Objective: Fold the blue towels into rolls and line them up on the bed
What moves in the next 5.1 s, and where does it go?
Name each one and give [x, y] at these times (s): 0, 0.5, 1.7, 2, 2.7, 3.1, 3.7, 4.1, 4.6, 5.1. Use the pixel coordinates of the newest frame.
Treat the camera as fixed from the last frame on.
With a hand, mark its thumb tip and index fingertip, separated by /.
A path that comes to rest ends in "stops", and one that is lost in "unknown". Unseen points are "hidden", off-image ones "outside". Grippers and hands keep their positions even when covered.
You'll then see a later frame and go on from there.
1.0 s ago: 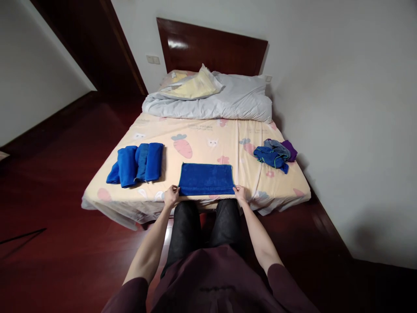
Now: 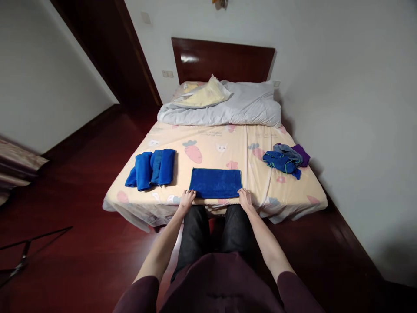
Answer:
blue towel with green trim: [216, 183] [215, 186] [215, 189] [215, 189] [215, 189] [215, 189] [215, 188] [215, 192] stops
left hand: [193, 199]/[198, 192] [190, 196]/[192, 194] [188, 196]/[187, 200] [189, 197]/[187, 200] [188, 198]/[188, 192] [194, 200]/[196, 195] [190, 202]/[197, 195] [187, 204]/[194, 197] [187, 199]/[189, 197] [186, 199]/[185, 202]

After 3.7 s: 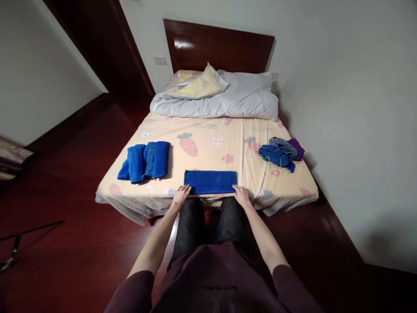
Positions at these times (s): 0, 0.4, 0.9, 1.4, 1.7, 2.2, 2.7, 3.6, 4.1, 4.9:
left hand: [185, 195]/[192, 188] [183, 198]/[189, 191] [182, 192]/[184, 191] [181, 192]/[180, 195] [181, 192]/[181, 194] [181, 190]/[181, 193] [182, 191]/[181, 193] [186, 197]/[189, 186] [185, 195]/[191, 186] [184, 191]/[184, 192]

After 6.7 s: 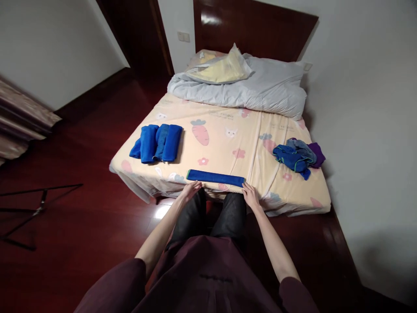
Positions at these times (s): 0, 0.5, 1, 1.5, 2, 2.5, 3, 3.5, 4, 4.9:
blue towel with green trim: [216, 178] [216, 176] [221, 162] [194, 143] [156, 135] [154, 135] [154, 134] [159, 135] [156, 134] [154, 142]
left hand: [196, 181]/[199, 182] [198, 170]/[192, 173] [210, 153]/[208, 149] [195, 172]/[187, 162] [165, 166]/[158, 161] [162, 161]/[157, 158] [161, 159]/[153, 155] [160, 160]/[157, 156] [162, 159]/[151, 153] [191, 204]/[192, 204]
right hand: [243, 190]/[241, 183] [241, 190]/[242, 183] [208, 161]/[212, 152] [174, 137]/[182, 136] [121, 127]/[136, 129] [124, 127]/[135, 128] [121, 128]/[132, 128] unknown

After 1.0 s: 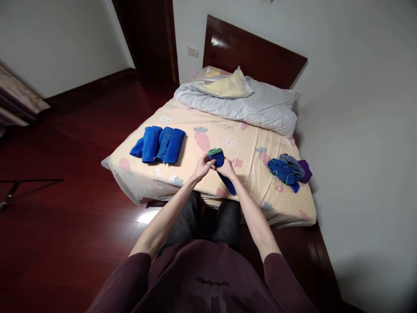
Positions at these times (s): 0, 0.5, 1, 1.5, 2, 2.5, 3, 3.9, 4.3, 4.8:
blue towel with green trim: [222, 169] [199, 149] [163, 137] [159, 137] [159, 136] [163, 137] [161, 136] [157, 143] stops
left hand: [216, 160]/[214, 156] [197, 177]/[190, 166] [168, 167]/[161, 162] [164, 162]/[159, 159] [162, 161]/[155, 156] [162, 161]/[159, 157] [163, 161]/[154, 154] [187, 208]/[188, 208] [189, 210]/[189, 209] [192, 210]/[192, 209]
right hand: [211, 167]/[215, 159] [185, 141]/[192, 141] [137, 126]/[149, 129] [136, 126]/[146, 128] [134, 126]/[143, 127] unknown

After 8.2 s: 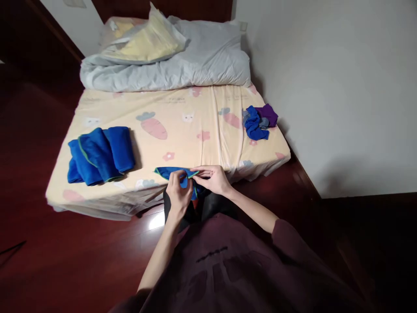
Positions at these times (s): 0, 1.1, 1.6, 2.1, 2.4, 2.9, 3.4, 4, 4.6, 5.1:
blue towel with green trim: [182, 177] [152, 217] [119, 221] [133, 198] [150, 194] [177, 161] [165, 164] [180, 181] [174, 97] [185, 135]
right hand: [190, 178]/[189, 172] [209, 233]/[210, 228] [216, 203]/[213, 205] [239, 154]/[235, 153] [248, 159]/[248, 159] [258, 119]/[257, 120] [267, 140]/[267, 140] [259, 129]/[261, 129] [262, 87]/[257, 85] [243, 146]/[239, 144]

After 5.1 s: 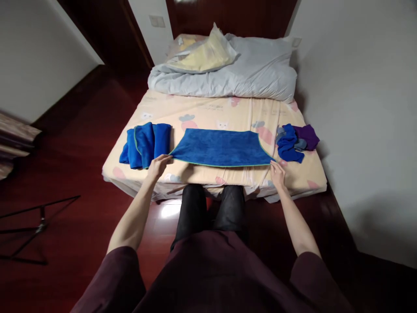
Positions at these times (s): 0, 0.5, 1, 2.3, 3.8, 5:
blue towel with green trim: [220, 148] [220, 153] stops
left hand: [167, 159]/[173, 158] [176, 174]/[181, 171] [171, 180]/[177, 179] [203, 165]/[204, 157] [222, 164]/[222, 157] [211, 146]/[209, 140]
right hand: [272, 166]/[268, 163] [266, 178]/[262, 175] [267, 185]/[262, 182] [220, 163]/[221, 156] [252, 167]/[255, 159] [252, 167]/[255, 159]

